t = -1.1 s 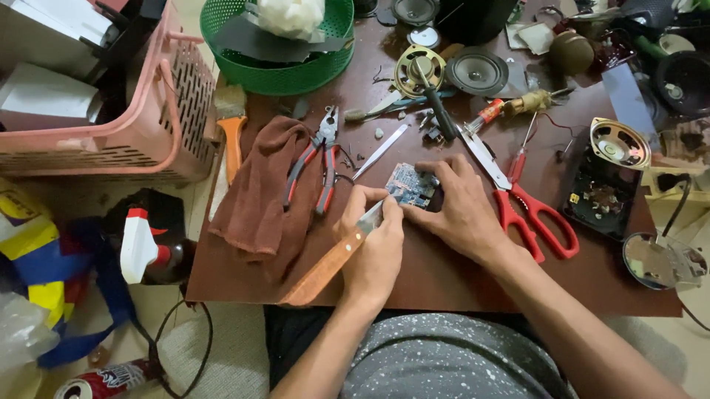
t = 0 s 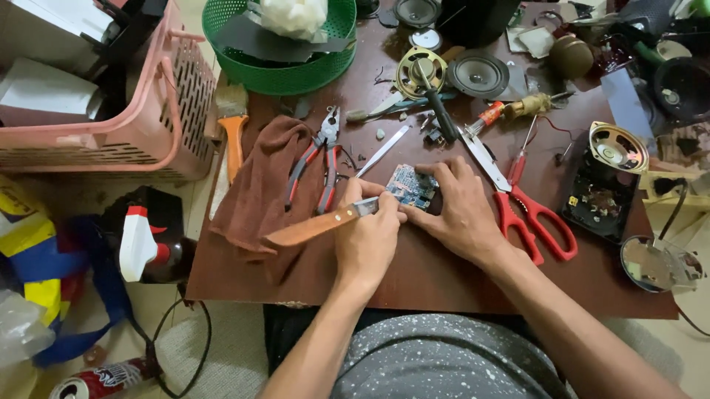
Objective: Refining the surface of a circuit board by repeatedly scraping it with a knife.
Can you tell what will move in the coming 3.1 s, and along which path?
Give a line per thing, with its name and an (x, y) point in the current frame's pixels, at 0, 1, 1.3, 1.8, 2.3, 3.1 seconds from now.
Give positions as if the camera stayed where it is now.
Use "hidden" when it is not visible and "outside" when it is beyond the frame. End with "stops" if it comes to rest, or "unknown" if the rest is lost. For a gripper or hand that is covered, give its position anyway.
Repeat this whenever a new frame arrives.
wooden-handled knife: (331, 221) (327, 224) (333, 224) (344, 233) (351, 239) (348, 238)

